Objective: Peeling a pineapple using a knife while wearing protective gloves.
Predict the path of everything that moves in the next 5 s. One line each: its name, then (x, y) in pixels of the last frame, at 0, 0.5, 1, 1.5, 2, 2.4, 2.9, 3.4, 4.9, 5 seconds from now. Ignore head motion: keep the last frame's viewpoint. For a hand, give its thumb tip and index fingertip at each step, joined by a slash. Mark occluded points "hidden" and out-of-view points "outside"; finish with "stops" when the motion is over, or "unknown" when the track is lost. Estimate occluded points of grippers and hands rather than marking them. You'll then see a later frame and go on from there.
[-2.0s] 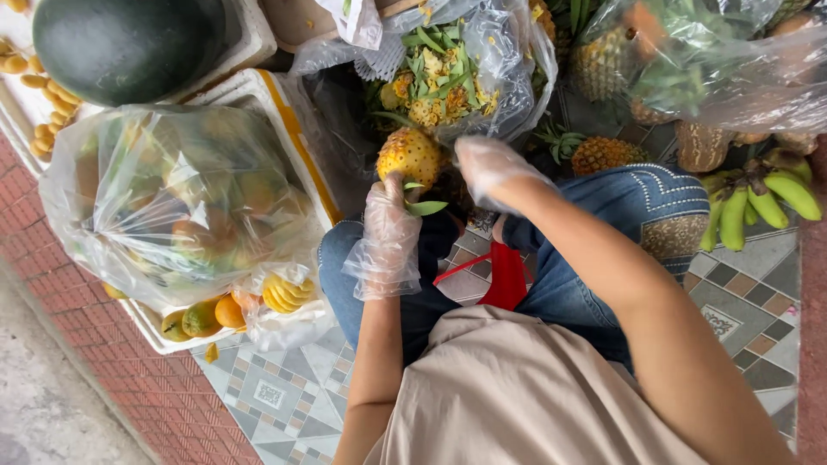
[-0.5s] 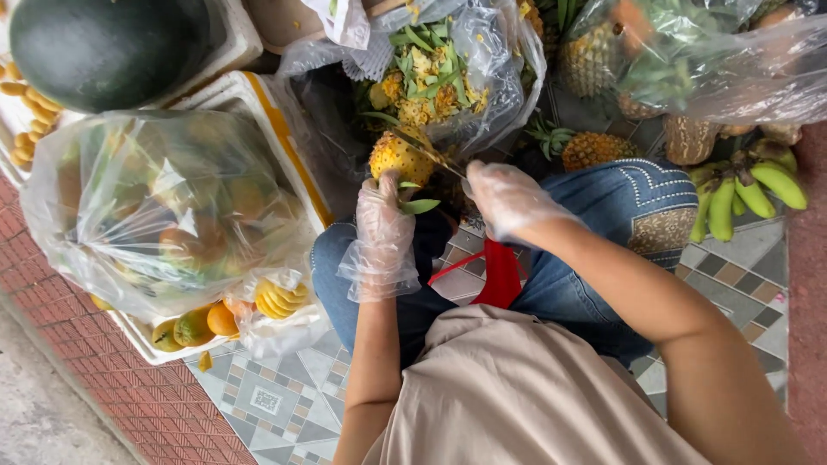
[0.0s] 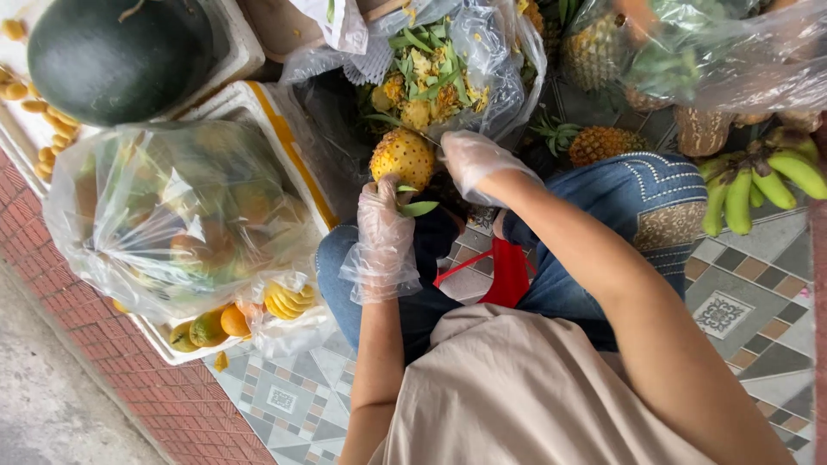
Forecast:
dark-bladed knife: (424, 138) (433, 172) (426, 160) (419, 149) (423, 143) (427, 150) (415, 129) (438, 156) (402, 151) (403, 153)
left hand: (398, 202)/(400, 175) (407, 198)/(413, 175) (408, 191)/(410, 181) (405, 191)/(408, 179) (400, 205)/(405, 183) (395, 204)/(401, 183) (389, 183)/(393, 186) (388, 202)/(397, 186) (377, 173)/(380, 178) (379, 187)/(381, 177)
right hand: (458, 165)/(460, 156) (492, 212)/(499, 189) (455, 157)/(454, 144) (471, 179)/(473, 171) (480, 184)/(477, 169) (494, 223)/(484, 180) (453, 163)/(454, 164) (473, 195)/(481, 191) (456, 173)/(457, 173) (452, 158)/(447, 158)

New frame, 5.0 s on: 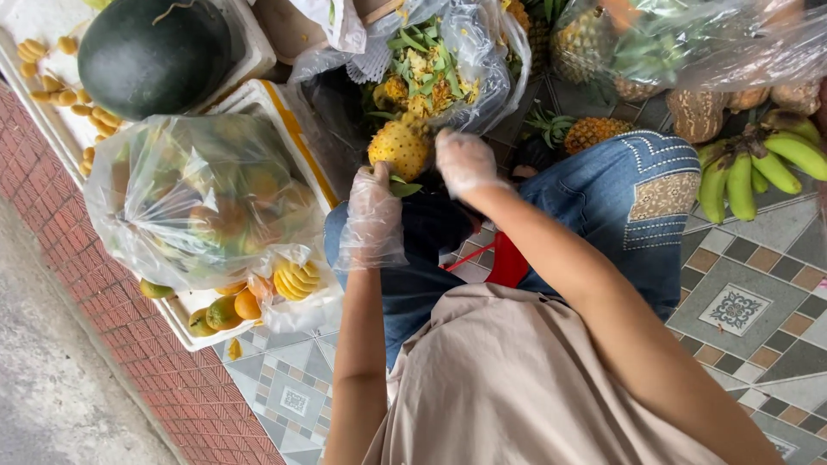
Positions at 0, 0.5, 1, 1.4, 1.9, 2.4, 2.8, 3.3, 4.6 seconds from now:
small yellow pineapple: (399, 150) (398, 150) (396, 149) (390, 150) (393, 149) (387, 154) (386, 159) (407, 155) (407, 158)
dark-bladed knife: (408, 150) (410, 157) (413, 153) (416, 150) (418, 148) (420, 146) (426, 132) (433, 115) (424, 170)
left hand: (385, 180)/(387, 170) (396, 170)/(383, 159) (398, 180)/(408, 167) (394, 182)/(391, 178) (394, 175)/(392, 174) (383, 188)/(385, 176) (383, 184)/(385, 180) (418, 150)/(397, 148) (386, 170)/(389, 172)
right hand: (455, 157)/(450, 156) (460, 179)/(468, 171) (443, 144)/(441, 138) (475, 218)/(470, 172) (446, 148)/(445, 143) (466, 183)/(473, 177) (435, 163)/(437, 160) (434, 162)/(450, 157) (477, 202)/(481, 191)

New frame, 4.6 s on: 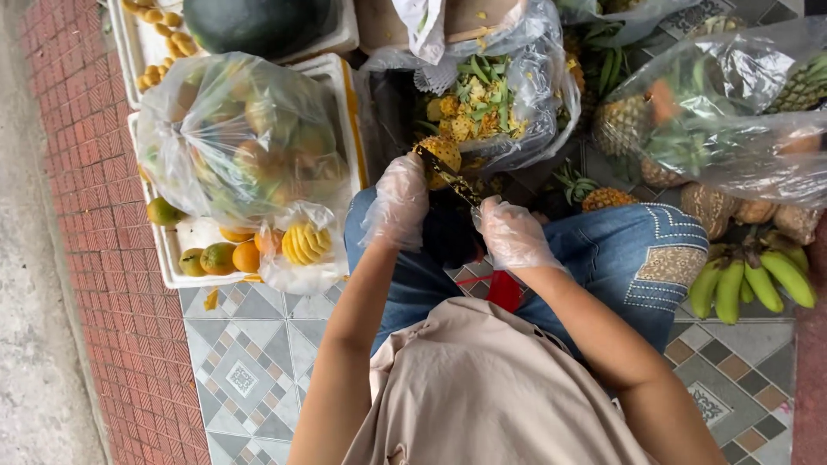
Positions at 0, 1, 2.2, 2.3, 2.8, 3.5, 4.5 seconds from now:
dark-bladed knife: (450, 176) (444, 160) hidden hidden (456, 177) (471, 172) (450, 168)
left hand: (416, 165)/(417, 168) (420, 163)/(422, 169) (426, 172)/(425, 173) (426, 168)/(425, 174) (425, 180)/(429, 176) stops
right hand: (489, 219)/(496, 211) (486, 203)/(489, 196) (477, 189)/(476, 191) (475, 188)/(477, 187) (497, 220)/(500, 213) (499, 212)/(500, 211) (483, 211)/(485, 208)

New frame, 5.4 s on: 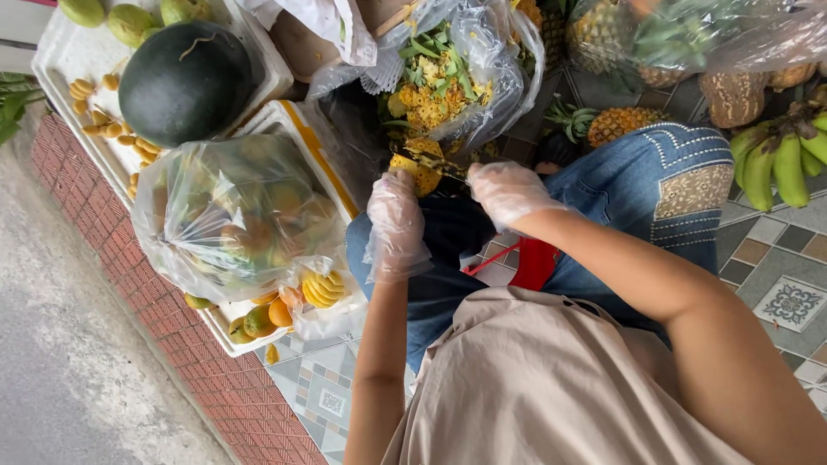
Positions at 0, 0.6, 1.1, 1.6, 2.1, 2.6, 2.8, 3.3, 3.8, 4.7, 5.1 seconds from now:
small yellow pineapple: (416, 167) (417, 163) (409, 162) (409, 160) (409, 159) (404, 160) (404, 164) (405, 160) (408, 158) (405, 164) (398, 161)
dark-bladed knife: (430, 161) (419, 134) (435, 162) (430, 145) (419, 155) (402, 128) (408, 134) (425, 149) (418, 161) stops
left hand: (404, 187)/(407, 180) (402, 181)/(405, 178) (391, 182)/(393, 178) (392, 174)/(396, 179) (390, 172)/(395, 177) (390, 171)/(394, 173) (411, 181)/(389, 175) (398, 182)/(387, 168) (385, 172)/(384, 164) (417, 185)/(394, 172) (407, 184)/(388, 170)
right hand: (493, 197)/(489, 179) (459, 157)/(460, 158) (485, 194)/(488, 192) (477, 180)/(480, 175) (464, 184)/(467, 178) (446, 167)/(444, 148) (453, 154)/(450, 152) (467, 185)/(469, 180) (470, 192)/(469, 184) (454, 157)/(452, 152) (468, 187)/(471, 181)

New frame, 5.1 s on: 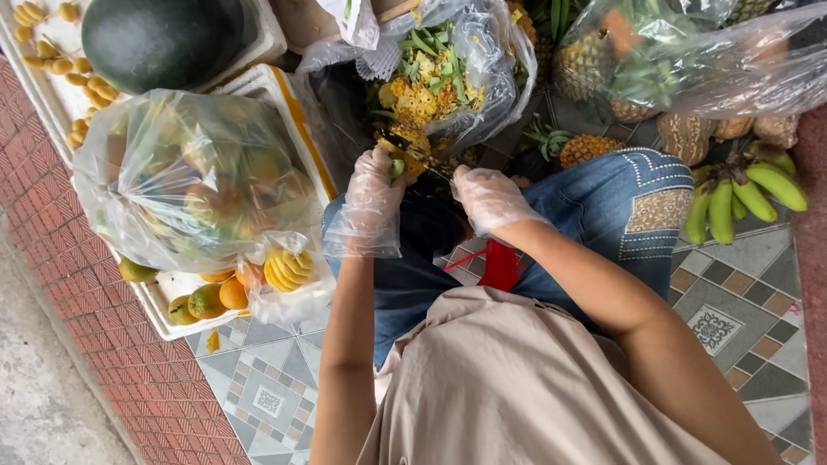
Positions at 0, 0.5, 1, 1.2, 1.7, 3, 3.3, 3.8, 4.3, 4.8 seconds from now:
dark-bladed knife: (419, 154) (403, 129) (416, 133) (421, 134) (407, 130) (413, 133) (421, 140) (407, 128) (407, 136) (387, 136)
left hand: (409, 177)/(393, 159) (409, 173)/(386, 151) (397, 173)/(376, 144) (393, 173)/(373, 144) (395, 174)/(372, 144) (400, 180)/(380, 152) (397, 181)/(377, 155) (406, 180)/(376, 162) (387, 185)/(373, 183) (378, 202)/(366, 170)
right hand: (466, 190)/(470, 185) (440, 153)/(437, 147) (443, 150)/(441, 149) (458, 170)/(456, 169) (440, 158)/(440, 155) (450, 177)/(449, 175) (458, 181)/(457, 177) (449, 165)/(442, 160) (449, 173)/(447, 169) (464, 158)/(465, 159)

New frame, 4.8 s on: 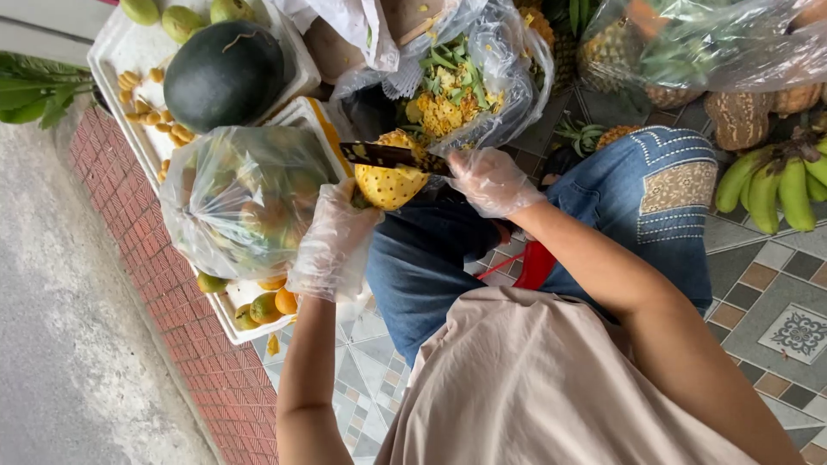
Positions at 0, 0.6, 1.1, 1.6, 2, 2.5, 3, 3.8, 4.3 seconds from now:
small yellow pineapple: (392, 172) (377, 184) (383, 193) (374, 192) (371, 197) (366, 195) (368, 196) (373, 202) (363, 230)
dark-bladed knife: (394, 156) (362, 168) (393, 170) (364, 177) (459, 128) (379, 155) (351, 191) (352, 214) (457, 132)
left hand: (381, 212)/(369, 184) (382, 229)/(373, 197) (386, 234)/(378, 207) (383, 235)/(377, 207) (376, 244)/(360, 217) (372, 233)/(358, 207) (374, 243)/(353, 214) (371, 251)/(366, 226) (373, 259)/(375, 250)
right hand: (468, 168)/(468, 168) (432, 191)/(436, 183) (457, 172)/(461, 179) (447, 189)/(443, 180) (487, 162)/(495, 168) (446, 173)/(444, 168) (424, 193)/(436, 204) (436, 202)/(435, 207) (488, 165)/(493, 161)

